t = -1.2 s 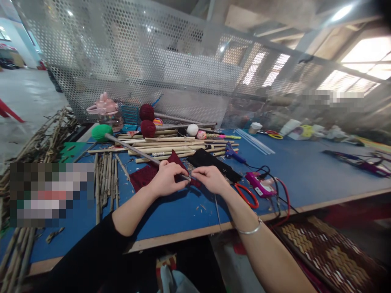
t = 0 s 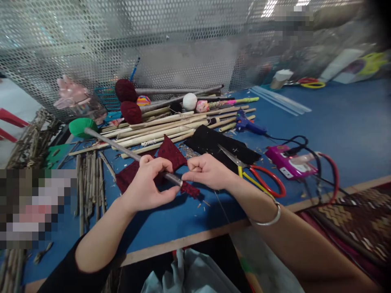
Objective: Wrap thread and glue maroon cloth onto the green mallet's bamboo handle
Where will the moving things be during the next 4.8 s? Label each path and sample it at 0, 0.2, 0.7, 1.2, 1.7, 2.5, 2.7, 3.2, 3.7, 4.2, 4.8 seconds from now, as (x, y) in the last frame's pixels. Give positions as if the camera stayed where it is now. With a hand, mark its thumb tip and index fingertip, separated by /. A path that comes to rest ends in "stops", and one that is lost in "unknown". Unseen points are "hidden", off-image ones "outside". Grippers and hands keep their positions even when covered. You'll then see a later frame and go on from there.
green-headed mallet with bamboo handle: (126, 151) (124, 152) (117, 150) (109, 151) (108, 153) (108, 151) stops
thin grey wrapping thread: (217, 198) (216, 198) (212, 199) (181, 184) (220, 211) (183, 182) (197, 208) (216, 202) (181, 184) (226, 209) (186, 178)
left hand: (175, 186)/(171, 175) (174, 186)/(171, 176) (179, 179)/(185, 172) (181, 177)/(180, 171) (180, 183)/(179, 175) (180, 177)/(181, 171) (180, 179)/(180, 171) (180, 180)/(179, 173) (180, 175)/(180, 169) (180, 178)/(180, 171) (179, 174)/(178, 169)
right hand: (182, 177)/(201, 174) (180, 179)/(202, 174) (182, 168)/(190, 177) (182, 197)/(182, 202) (187, 168)/(192, 178) (182, 193)/(181, 197) (187, 180)/(187, 186) (184, 169)/(186, 170) (184, 190)/(180, 190) (193, 165)/(192, 167) (189, 183)/(187, 183)

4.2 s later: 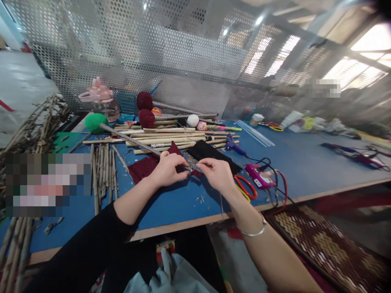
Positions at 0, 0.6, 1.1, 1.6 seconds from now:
thin grey wrapping thread: (221, 198) (190, 176) (219, 205) (216, 194)
right hand: (199, 165)/(197, 167) (193, 179)/(190, 181) (193, 171)/(188, 174) (194, 166)/(192, 168)

